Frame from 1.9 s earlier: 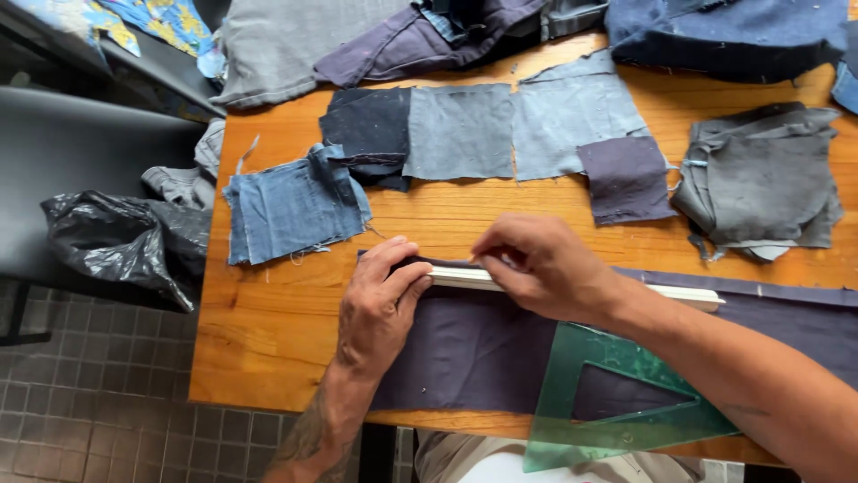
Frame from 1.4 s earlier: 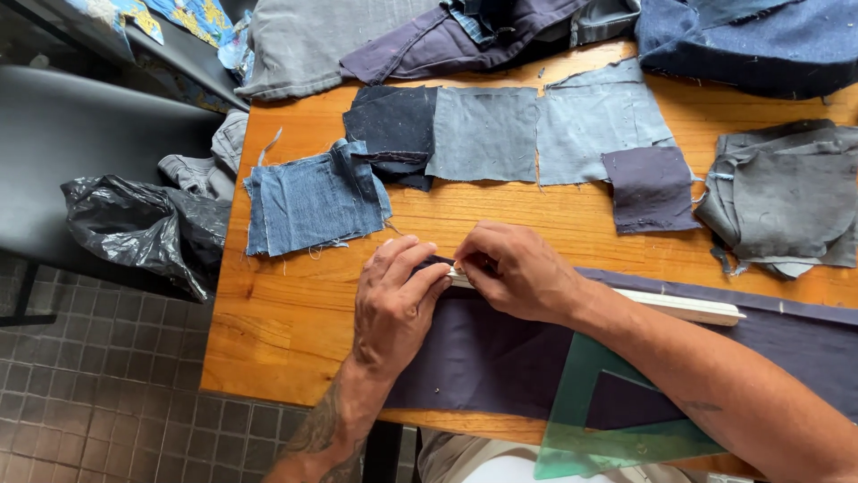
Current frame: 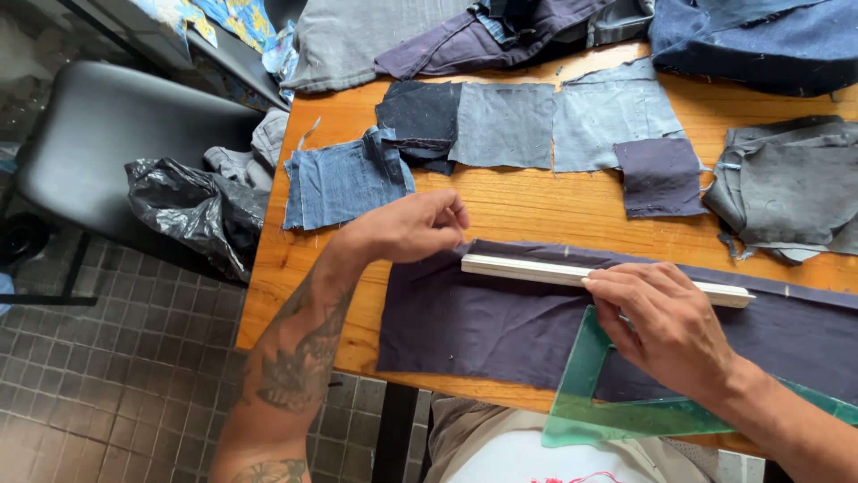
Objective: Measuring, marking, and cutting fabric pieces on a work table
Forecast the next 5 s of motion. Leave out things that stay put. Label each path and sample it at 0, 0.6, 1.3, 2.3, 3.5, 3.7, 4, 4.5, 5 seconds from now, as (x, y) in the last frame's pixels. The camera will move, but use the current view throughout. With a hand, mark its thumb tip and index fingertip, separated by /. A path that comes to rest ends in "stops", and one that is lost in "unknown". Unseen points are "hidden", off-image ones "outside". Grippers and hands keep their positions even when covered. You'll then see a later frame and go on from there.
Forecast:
white triangular scale ruler: (606, 280) (610, 287) (629, 290) (697, 340) (691, 355) (712, 358) (706, 360) (701, 357) (714, 355)
green transparent set square: (637, 389) (637, 389) (637, 389) (611, 356) (410, 261) stops
long dark purple fabric strip: (617, 329) (632, 336) (627, 339) (565, 284) stops
small peach chalk stick: (587, 280) (630, 296) (739, 291) outside outside (847, 376) outside outside outside
left hand: (456, 238)/(461, 234) (467, 253)/(469, 249) (533, 250)/(533, 235) (610, 425)/(634, 332) (550, 341)/(545, 305) (594, 331)/(600, 318) (590, 326)/(594, 322) (582, 315)/(580, 312) (593, 312)/(593, 307)
right hand: (595, 299)/(588, 287) (631, 310)/(636, 307) (727, 297)/(722, 298) outside/(829, 382) outside (852, 384)/(850, 373) outside outside outside

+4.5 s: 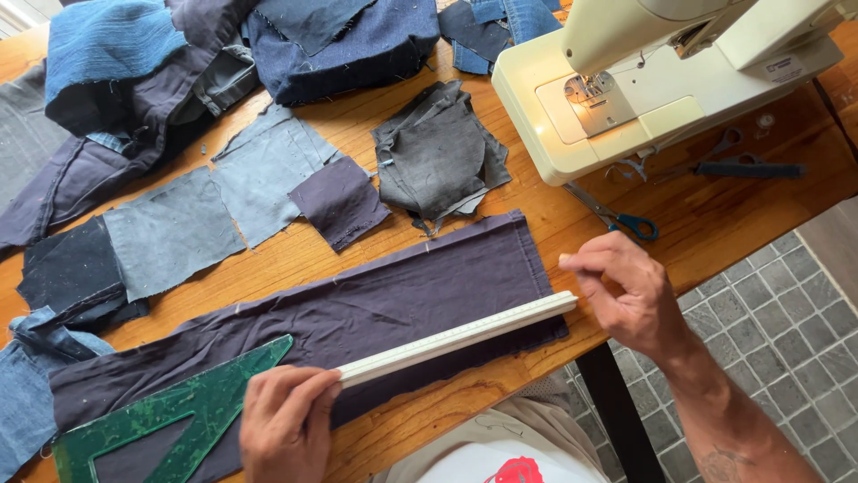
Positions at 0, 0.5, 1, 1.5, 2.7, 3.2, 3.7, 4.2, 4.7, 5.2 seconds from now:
white triangular scale ruler: (449, 341) (454, 333) (470, 342) (470, 346) (486, 340) stops
small peach chalk stick: (567, 260) (575, 243) (579, 289) (582, 299) (601, 290) (601, 279) (459, 334) (455, 322) (381, 358) (363, 364)
left hand: (333, 377)/(331, 374) (338, 370)/(337, 364) (352, 377)/(356, 373) (351, 381)/(353, 376) (373, 378)/(376, 373) (369, 380)/(377, 374) (375, 379)/(379, 372) (372, 379)/(379, 372) (380, 380)/(353, 345) (386, 377)/(329, 333)
right hand: (582, 267)/(564, 261) (584, 249)/(581, 244) (590, 297)/(587, 291) (592, 303)/(593, 299) (613, 294)/(610, 291) (612, 284)/(609, 281) (470, 334)/(463, 336) (466, 324)/(460, 327) (396, 358)/(389, 355) (375, 365)/(369, 361)

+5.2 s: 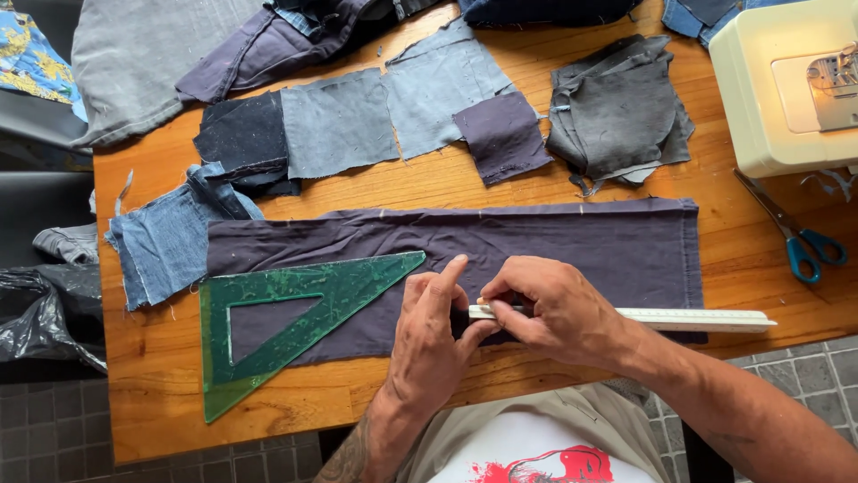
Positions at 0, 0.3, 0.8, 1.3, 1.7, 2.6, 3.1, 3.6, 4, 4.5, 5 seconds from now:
white triangular scale ruler: (619, 318) (620, 320) (494, 320) (348, 341) (435, 320) (564, 324) (501, 326) (483, 321) (480, 319) (486, 319) (512, 315)
green transparent set square: (282, 322) (282, 322) (271, 320) (189, 319) (184, 327) stops
long dark purple fabric strip: (456, 279) (456, 279) (456, 279) (463, 282) (465, 283) (558, 294) (555, 285) stops
small peach chalk stick: (483, 301) (486, 287) (648, 266) (697, 277) (712, 293) outside (676, 332) (637, 347) (635, 346) (638, 346) (664, 344)
left hand: (495, 321)/(460, 260) (497, 322)/(466, 271) (374, 338)/(360, 329) (232, 371)/(230, 363) (352, 357)/(345, 314) (476, 349)/(479, 331) (424, 333)/(422, 323) (399, 324)/(400, 316) (400, 324)/(400, 314) (406, 326)/(405, 316) (431, 323)/(428, 314)
right hand: (495, 304)/(489, 299) (498, 293)/(491, 288) (659, 272)/(654, 253) (708, 277)/(706, 268) (723, 300)/(730, 294) outside (687, 336)/(685, 329) (652, 352)/(649, 342) (650, 353)/(642, 344) (652, 354)/(645, 342) (677, 353)/(670, 339)

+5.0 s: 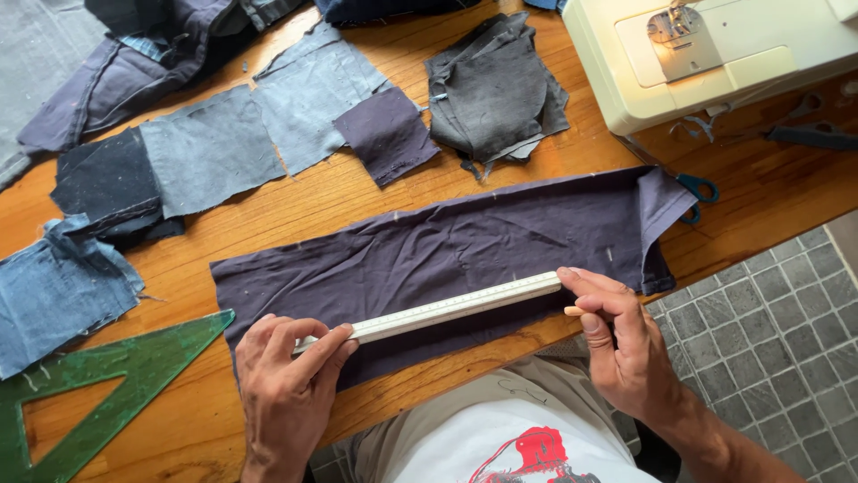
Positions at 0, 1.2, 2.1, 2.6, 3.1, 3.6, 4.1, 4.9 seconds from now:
white triangular scale ruler: (429, 314) (451, 306) (453, 310) (455, 306) (438, 312) (431, 312) (409, 319) (166, 235)
small peach chalk stick: (574, 311) (597, 300) (418, 305) (399, 271) (318, 310) (322, 319) (342, 159) (431, 144)
left hand: (351, 339)/(346, 331) (369, 334)/(359, 324) (373, 333)/(361, 325) (371, 334)/(366, 325) (359, 343)/(375, 347) (356, 344)/(375, 356) (315, 340)/(319, 331) (105, 322)/(100, 316)
right hand: (586, 317)/(578, 306) (608, 310)/(606, 299) (426, 302)/(424, 300) (405, 274)/(400, 269) (324, 305)/(318, 308) (324, 316)/(322, 318) (350, 162)/(344, 155) (502, 218)/(499, 203)

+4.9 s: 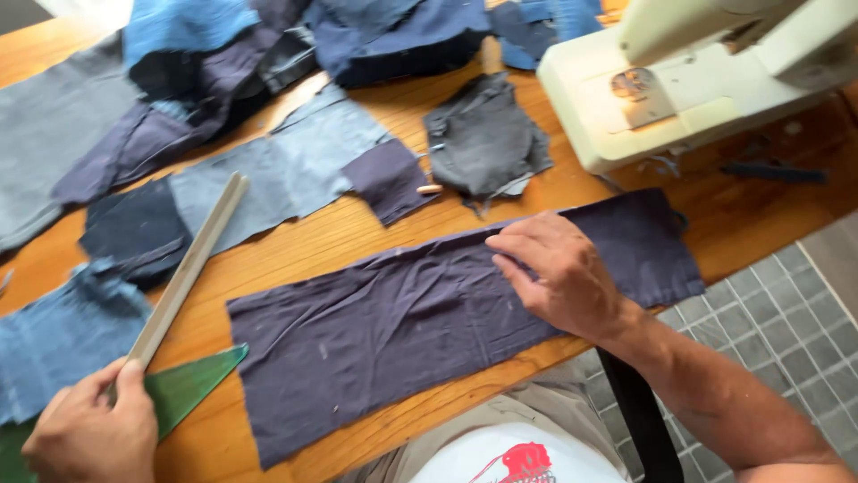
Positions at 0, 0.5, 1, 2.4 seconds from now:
white triangular scale ruler: (181, 282) (303, 294) (370, 302) (208, 199)
left hand: (119, 369)/(115, 364) (197, 340)/(190, 329) (272, 288)/(272, 284) (294, 331)/(281, 302)
right hand: (494, 254)/(490, 240) (675, 219)/(674, 205) (559, 293)/(559, 279) (635, 224)/(624, 208)

